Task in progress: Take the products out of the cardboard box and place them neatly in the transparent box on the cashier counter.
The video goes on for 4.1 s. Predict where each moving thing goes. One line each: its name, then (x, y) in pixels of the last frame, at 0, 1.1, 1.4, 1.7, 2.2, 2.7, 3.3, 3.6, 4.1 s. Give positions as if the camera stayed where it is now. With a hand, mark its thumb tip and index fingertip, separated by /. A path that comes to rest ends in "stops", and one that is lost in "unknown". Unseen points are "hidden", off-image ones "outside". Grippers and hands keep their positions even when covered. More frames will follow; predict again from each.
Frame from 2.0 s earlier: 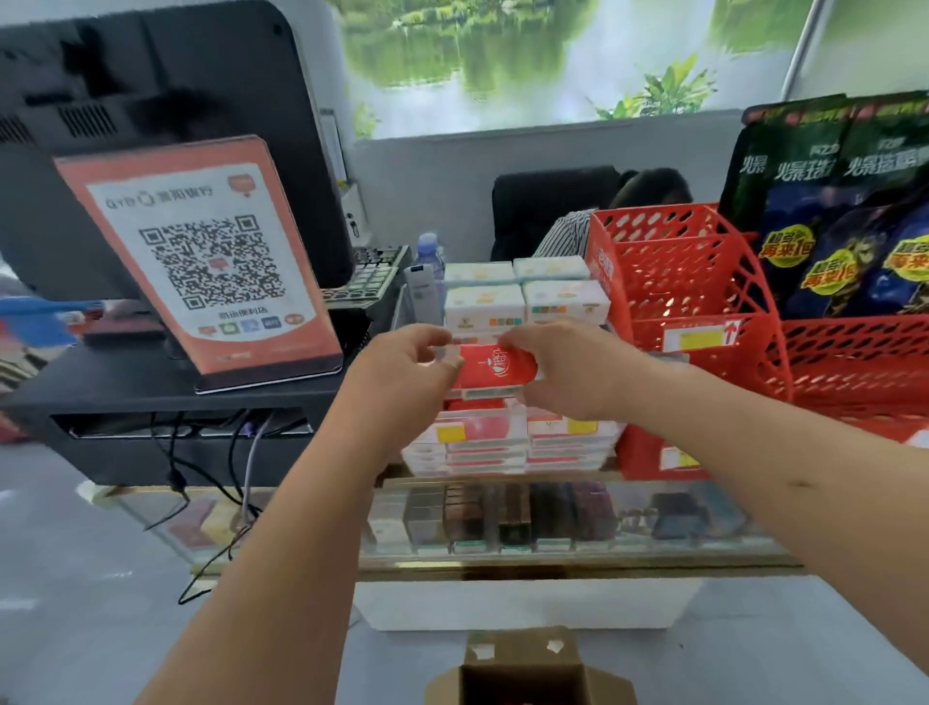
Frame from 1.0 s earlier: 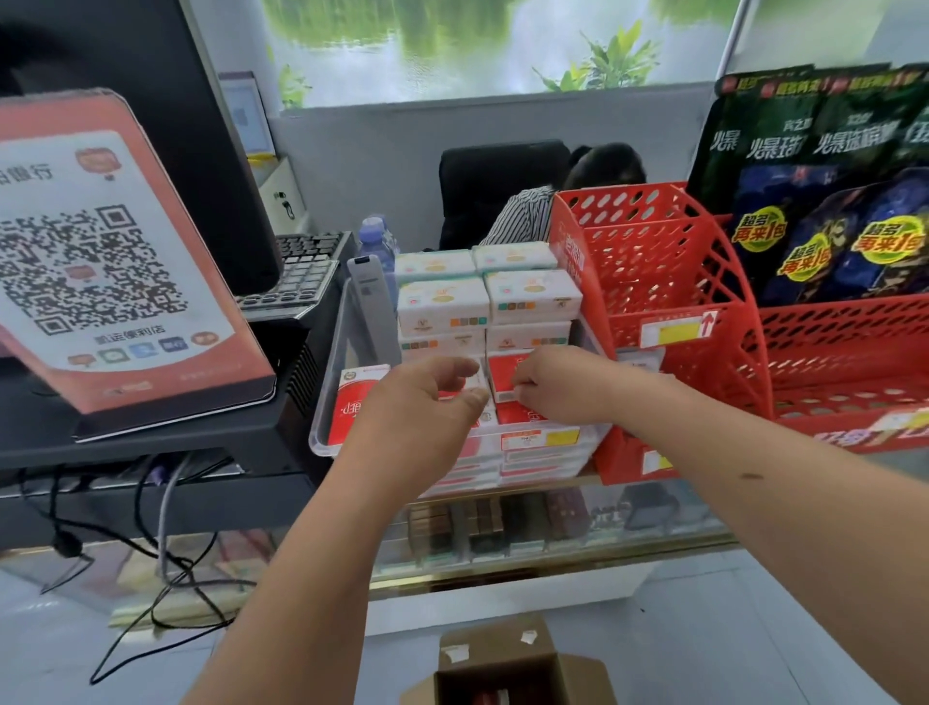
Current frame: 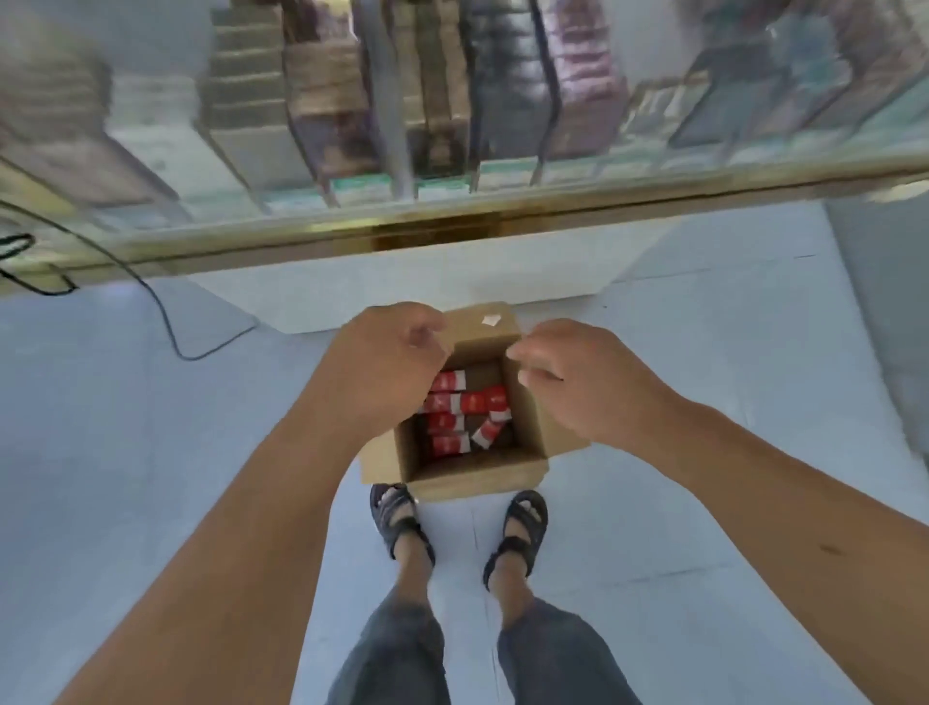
left hand: (442, 329)/(456, 315) (451, 387)/(452, 373) (452, 387)/(452, 373) (449, 396)/(456, 380) (468, 358)/(474, 355) unknown

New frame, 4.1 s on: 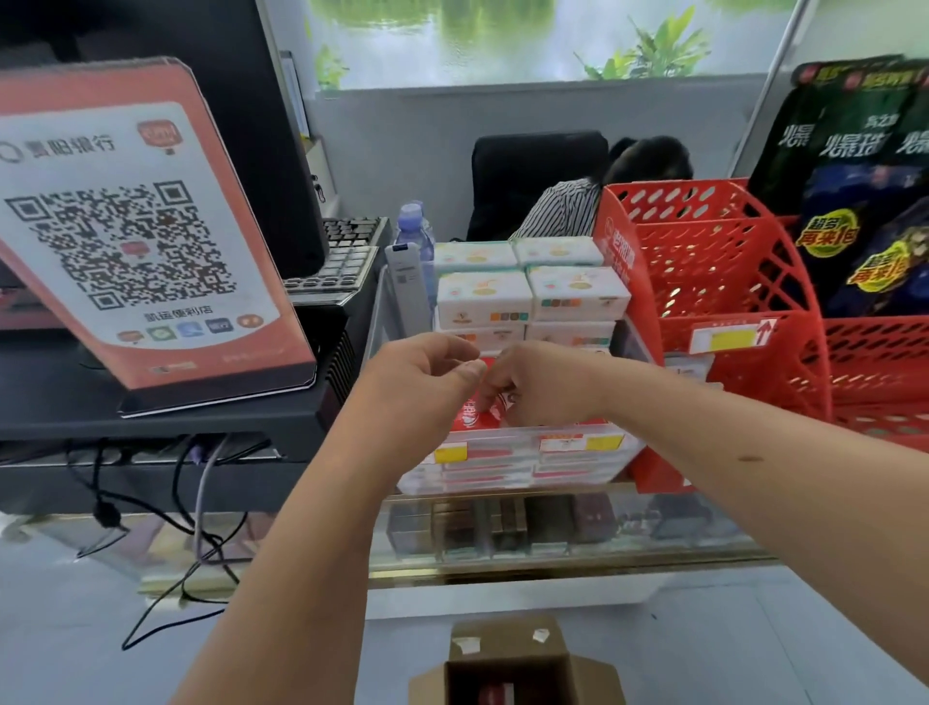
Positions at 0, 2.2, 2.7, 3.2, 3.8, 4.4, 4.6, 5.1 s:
red and white tissue pack: hidden hidden outside (528, 698) (529, 539) (567, 397) (568, 405) (568, 408)
left hand: (480, 358)/(489, 352) (508, 701)/(509, 690) outside (507, 672)/(519, 639) (509, 494)/(524, 467) (553, 361)/(548, 339) (555, 358)/(550, 338) (563, 416)/(567, 389)

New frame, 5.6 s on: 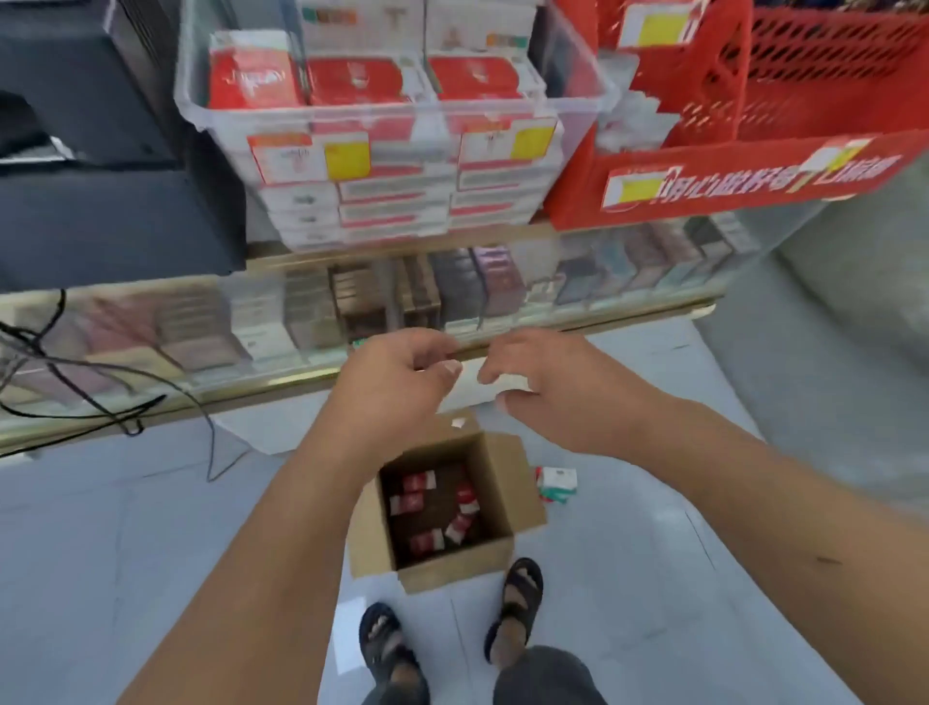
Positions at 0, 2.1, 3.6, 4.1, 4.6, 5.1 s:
red and white tissue pack: (425, 542) hidden (433, 100) outside outside outside
left hand: (460, 352)/(466, 334) (431, 499)/(432, 482) (396, 87)/(407, 74) outside outside outside
right hand: (503, 390)/(479, 378) (427, 534)/(426, 530) (474, 232)/(436, 81) (447, 44)/outside (379, 39)/(354, 30) (412, 38)/(391, 25)

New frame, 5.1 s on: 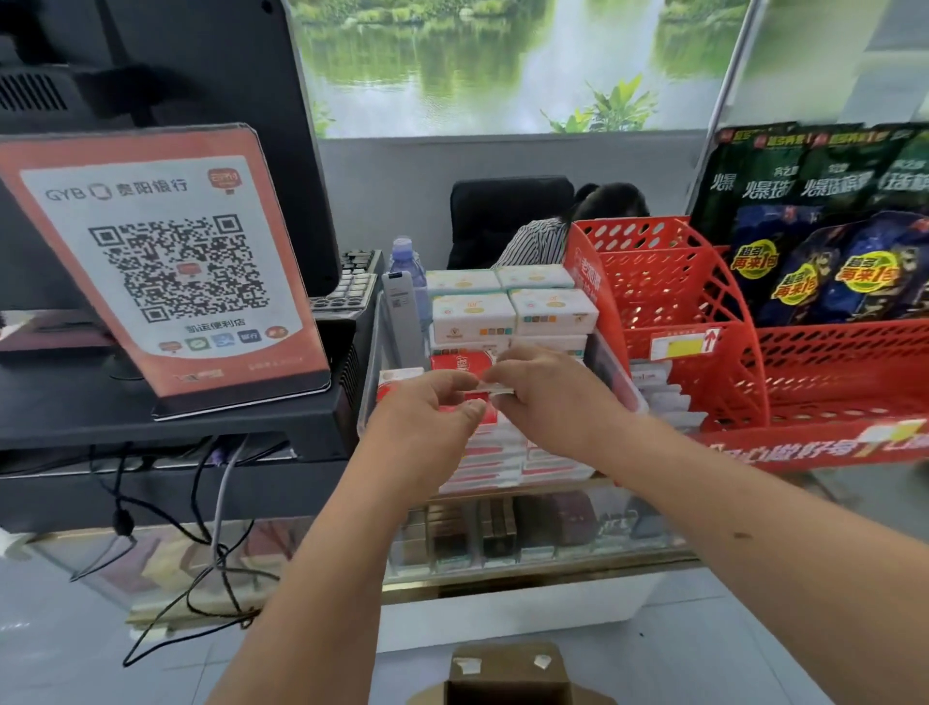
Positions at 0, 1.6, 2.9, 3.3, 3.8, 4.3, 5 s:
red and white tissue pack: hidden hidden outside outside (523, 676) (487, 577) (480, 382)
left hand: (482, 394)/(488, 377) outside outside outside (519, 654)/(526, 644) (499, 519)/(507, 526) (448, 373)/(454, 354)
right hand: (495, 392)/(483, 379) outside outside outside/(537, 700) (550, 634)/(546, 620) (506, 613)/(500, 522) (511, 398)/(483, 376)

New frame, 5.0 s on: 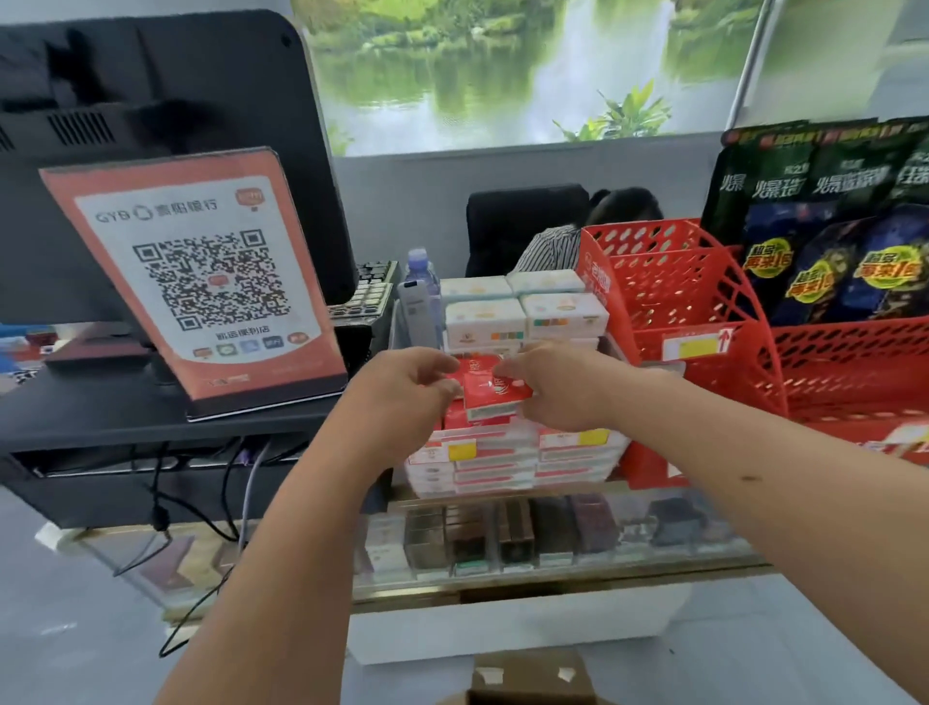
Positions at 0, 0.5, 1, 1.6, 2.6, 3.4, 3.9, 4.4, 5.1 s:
red and white tissue pack: (489, 384) (485, 404) (474, 396) stops
red and white tissue pack: outside outside outside outside outside outside outside (555, 619) (576, 388)
left hand: (456, 374)/(463, 356) (479, 390)/(484, 373) (485, 459)/(495, 444) (496, 665)/(510, 655) outside outside outside/(541, 703) (538, 585)/(547, 556) (544, 377)/(549, 348)
right hand: (521, 399)/(494, 379) (505, 401)/(482, 409) (540, 490)/(518, 476) outside outside outside outside/(550, 699) (592, 646)/(568, 561) (603, 397)/(570, 361)

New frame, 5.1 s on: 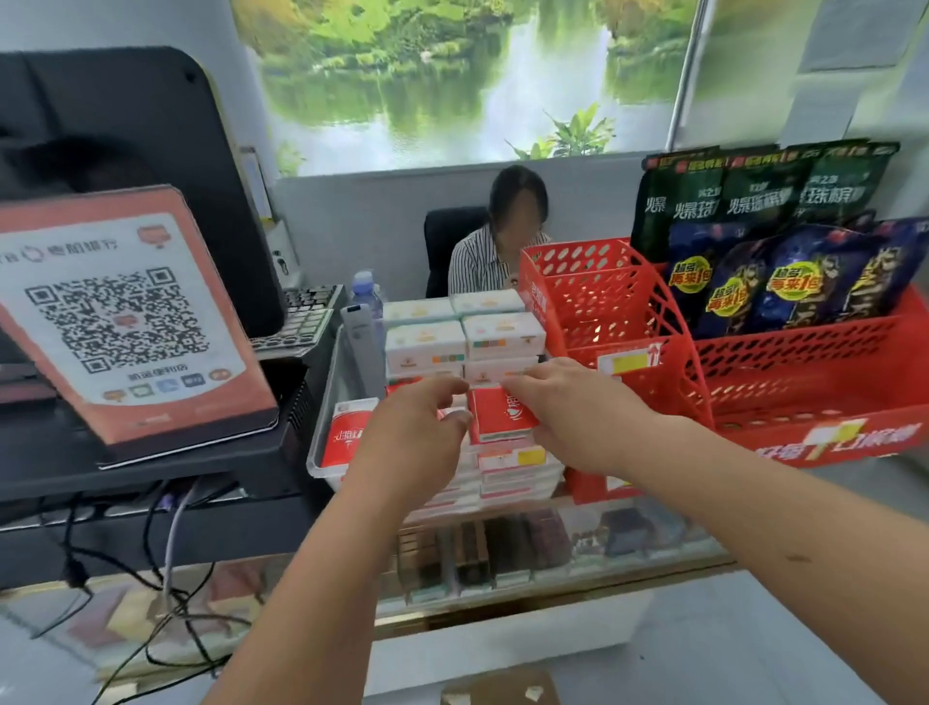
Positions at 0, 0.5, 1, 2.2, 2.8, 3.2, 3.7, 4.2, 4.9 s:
red and white tissue pack: (504, 411) (489, 386) stops
red and white tissue pack: outside outside outside outside outside outside outside outside (513, 704)
left hand: (469, 404)/(476, 373) (485, 384)/(483, 364) (491, 400)/(495, 377) outside outside outside outside outside (498, 672)/(506, 651)
right hand: (534, 418)/(502, 384) (520, 388)/(496, 380) (519, 397)/(502, 382) outside outside outside outside outside outside/(508, 642)

